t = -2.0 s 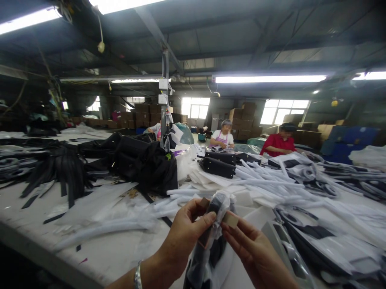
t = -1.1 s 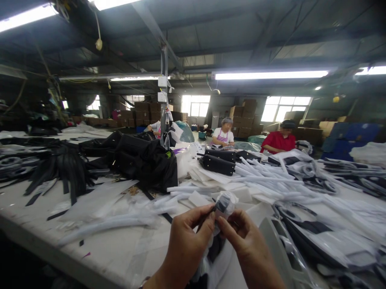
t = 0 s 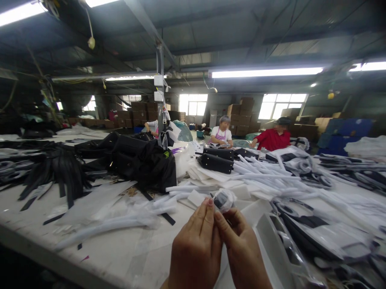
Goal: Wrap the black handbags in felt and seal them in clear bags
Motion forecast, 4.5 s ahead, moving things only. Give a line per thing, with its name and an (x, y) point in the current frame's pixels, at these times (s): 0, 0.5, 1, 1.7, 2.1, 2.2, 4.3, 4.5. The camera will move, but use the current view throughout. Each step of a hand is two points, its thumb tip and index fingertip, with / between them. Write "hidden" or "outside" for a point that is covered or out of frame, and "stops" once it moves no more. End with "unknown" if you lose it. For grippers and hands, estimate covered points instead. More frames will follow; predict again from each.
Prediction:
black handbag with plastic-wrapped strap: (222, 245) (211, 245) (213, 238) (214, 237) (207, 239) (208, 241) (216, 235) (216, 236)
piece of clear tape: hidden hidden hidden outside (273, 252) (255, 240) hidden hidden
left hand: (214, 227)/(217, 203) (221, 214)/(218, 208) (216, 209)/(207, 201) (215, 209)/(206, 201) (213, 214)/(210, 205) (214, 215)/(211, 207) (213, 219)/(211, 209) (214, 220)/(211, 209)
right hand: (217, 214)/(218, 214) (219, 215)/(216, 215) (299, 256)/(301, 263) outside unknown

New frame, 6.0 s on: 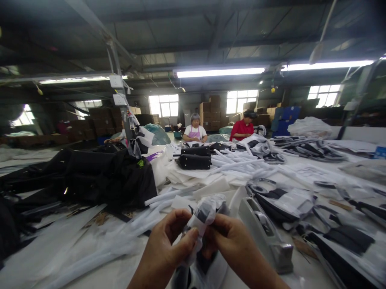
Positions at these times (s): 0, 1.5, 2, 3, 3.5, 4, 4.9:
black handbag with plastic-wrapped strap: (199, 255) (197, 263) (203, 263) (210, 234) (205, 227) (207, 234) (205, 241)
clear plastic sleeve: hidden hidden hidden hidden hidden (175, 244) outside
left hand: (201, 227)/(195, 221) (201, 225)/(193, 220) (206, 230)/(195, 226) (198, 280)/(195, 245) (193, 264)/(197, 241) (174, 237)/(172, 232) outside
right hand: (198, 224)/(194, 231) (197, 221)/(198, 227) (203, 221)/(205, 211) (215, 245)/(222, 231) unknown

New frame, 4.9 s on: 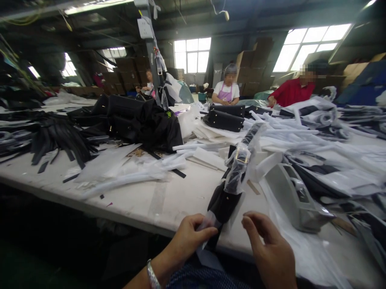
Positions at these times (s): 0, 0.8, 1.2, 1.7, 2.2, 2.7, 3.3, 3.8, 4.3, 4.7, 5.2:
clear plastic sleeve: (209, 233) (206, 236) (192, 247) (186, 254) (188, 259) (190, 259) (189, 268) (192, 270) (195, 266) (210, 248) (216, 239)
left hand: (220, 228)/(209, 234) (208, 231)/(210, 230) (195, 238)/(194, 240) (187, 252)/(185, 255) (186, 259)/(185, 260) (189, 259)/(188, 258) (187, 257)/(190, 259) (190, 262)/(192, 262) (197, 255)/(197, 256) (216, 231)/(212, 232) (225, 223)/(217, 224)
right hand: (240, 216)/(242, 212) (215, 224)/(215, 226) (217, 225)/(217, 230) (214, 224)/(215, 231) (213, 226)/(215, 227) (213, 223)/(215, 230) (214, 224)/(214, 232) (214, 226)/(215, 232) (213, 224)/(215, 234) (218, 223)/(217, 222) (218, 181)/(208, 174)

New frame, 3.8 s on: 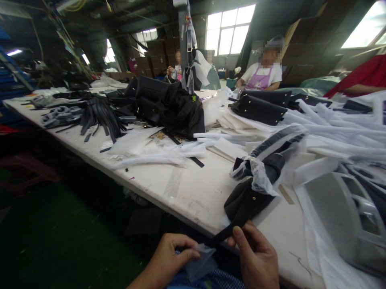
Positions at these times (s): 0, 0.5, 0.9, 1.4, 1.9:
clear plastic sleeve: (201, 262) (205, 260) (225, 249) (233, 242) (232, 228)
left hand: (200, 253)/(201, 253) (208, 250)/(208, 250) (236, 234)/(228, 232) (248, 229)/(237, 226) (248, 193)/(242, 196)
right hand: (232, 227)/(232, 233) (232, 226)/(232, 236) (238, 225)/(236, 223) (249, 179)/(235, 169) (241, 174)/(228, 170)

